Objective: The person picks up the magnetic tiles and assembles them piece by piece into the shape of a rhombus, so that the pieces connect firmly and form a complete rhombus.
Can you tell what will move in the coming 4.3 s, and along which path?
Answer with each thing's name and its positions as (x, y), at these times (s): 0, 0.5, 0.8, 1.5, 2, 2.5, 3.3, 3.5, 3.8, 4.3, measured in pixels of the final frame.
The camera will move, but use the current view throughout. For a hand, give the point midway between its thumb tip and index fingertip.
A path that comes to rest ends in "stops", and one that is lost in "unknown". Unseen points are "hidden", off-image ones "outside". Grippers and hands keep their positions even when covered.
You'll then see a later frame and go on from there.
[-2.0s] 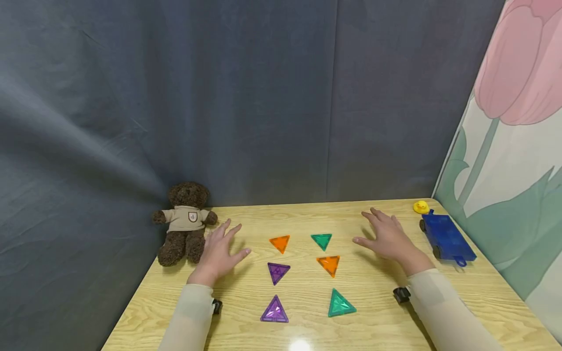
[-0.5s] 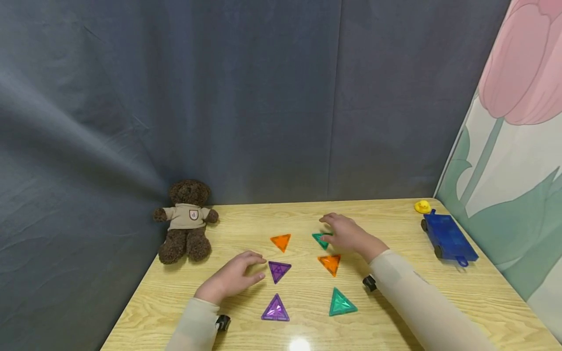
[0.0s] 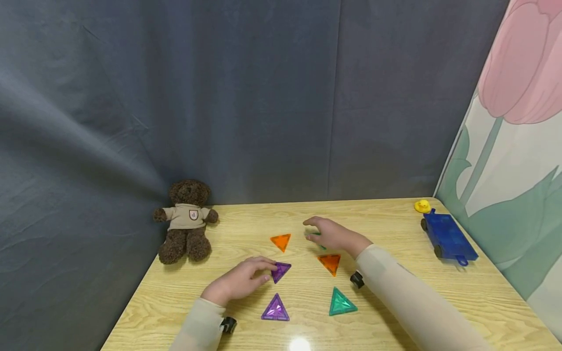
purple triangular magnetic tile: (280, 270) (273, 266) (264, 260) (252, 258) (256, 259) (262, 261) stops
orange triangular magnetic tile: (281, 241) (281, 241) (281, 241) (283, 242) (295, 249) (298, 249) (297, 249) (297, 248) (296, 246) (291, 246)
left hand: (281, 272) (275, 272) (266, 268) (256, 263) (255, 266) (264, 268) stops
right hand: (311, 230) (304, 234) (297, 238) (295, 248) (305, 251) (306, 244) (305, 250) stops

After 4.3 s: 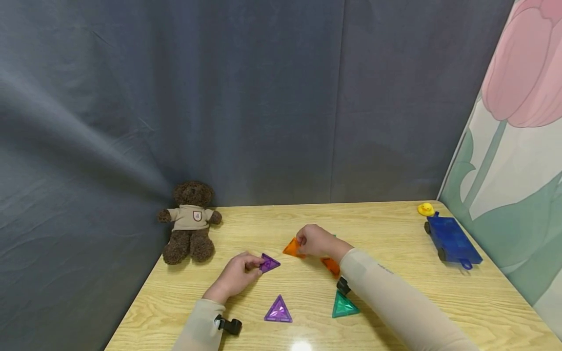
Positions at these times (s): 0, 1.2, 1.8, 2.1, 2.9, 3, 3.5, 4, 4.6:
purple triangular magnetic tile: (268, 263) (272, 263) (272, 263) (272, 264) (277, 262) (279, 260) (283, 258) stops
orange triangular magnetic tile: (293, 248) (280, 245) (276, 250) (275, 251) (279, 249) (281, 247) (286, 245) stops
left hand: (270, 267) (272, 267) (273, 268) (273, 268) (275, 268) (275, 268) (275, 268) (279, 274) (284, 288)
right hand: (306, 251) (290, 249) (287, 253) (287, 257) (294, 256) (296, 255) (302, 255) stops

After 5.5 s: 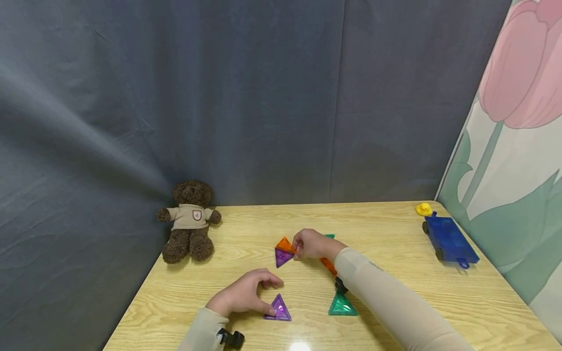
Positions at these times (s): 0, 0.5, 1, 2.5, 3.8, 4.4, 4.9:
purple triangular magnetic tile: (278, 310) (278, 310) (279, 309) (276, 286) (263, 257) (267, 255) (270, 253)
left hand: (286, 298) (289, 302) (288, 306) (280, 280) (270, 252) (273, 249) (276, 249)

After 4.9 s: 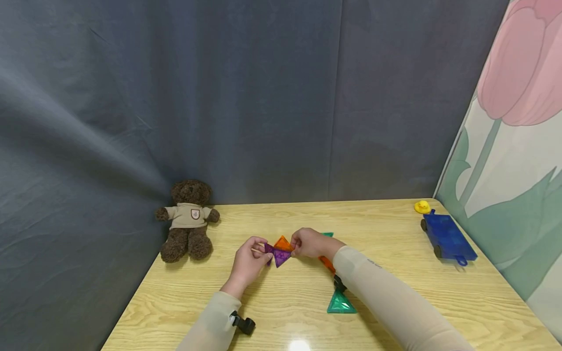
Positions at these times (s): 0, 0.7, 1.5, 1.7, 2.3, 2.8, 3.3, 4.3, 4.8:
orange triangular magnetic tile: (328, 264) (328, 264) (328, 264) (328, 264) (328, 264) (328, 264) (328, 264) (336, 261) (346, 262)
right hand: (300, 253) (299, 253) (299, 254) (299, 253) (299, 253) (301, 251) (314, 252) (342, 266) (354, 265)

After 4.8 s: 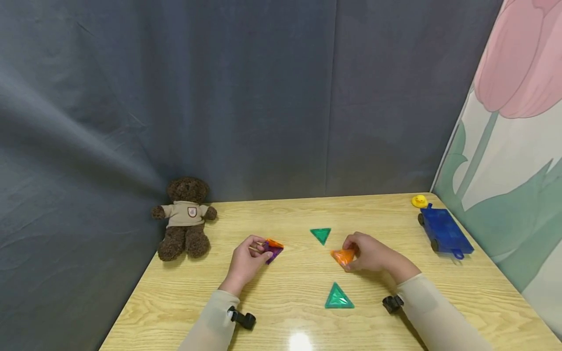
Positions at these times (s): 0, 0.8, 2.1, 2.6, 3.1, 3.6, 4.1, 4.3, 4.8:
orange triangular magnetic tile: (343, 257) (353, 249) (366, 232) (368, 229) stops
left hand: (275, 248) (275, 248) (314, 271) (332, 291) (341, 303) (343, 311) (341, 314) (340, 312) (336, 305)
right hand: (352, 261) (362, 243) (376, 229) (379, 225) stops

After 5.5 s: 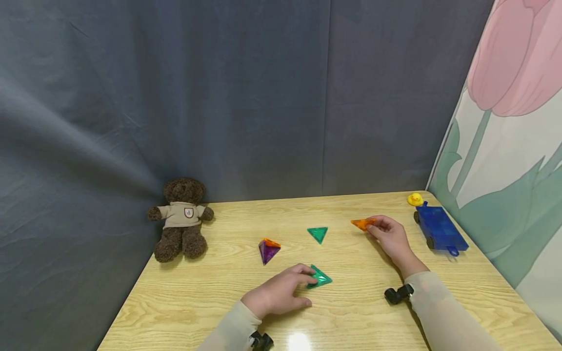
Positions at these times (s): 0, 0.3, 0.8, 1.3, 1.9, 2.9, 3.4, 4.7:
orange triangular magnetic tile: (363, 224) (359, 224) (348, 227) (332, 236) (319, 249) (315, 258) stops
right hand: (374, 223) (372, 224) (362, 227) (344, 236) (329, 248) (325, 257) (325, 262) (327, 263)

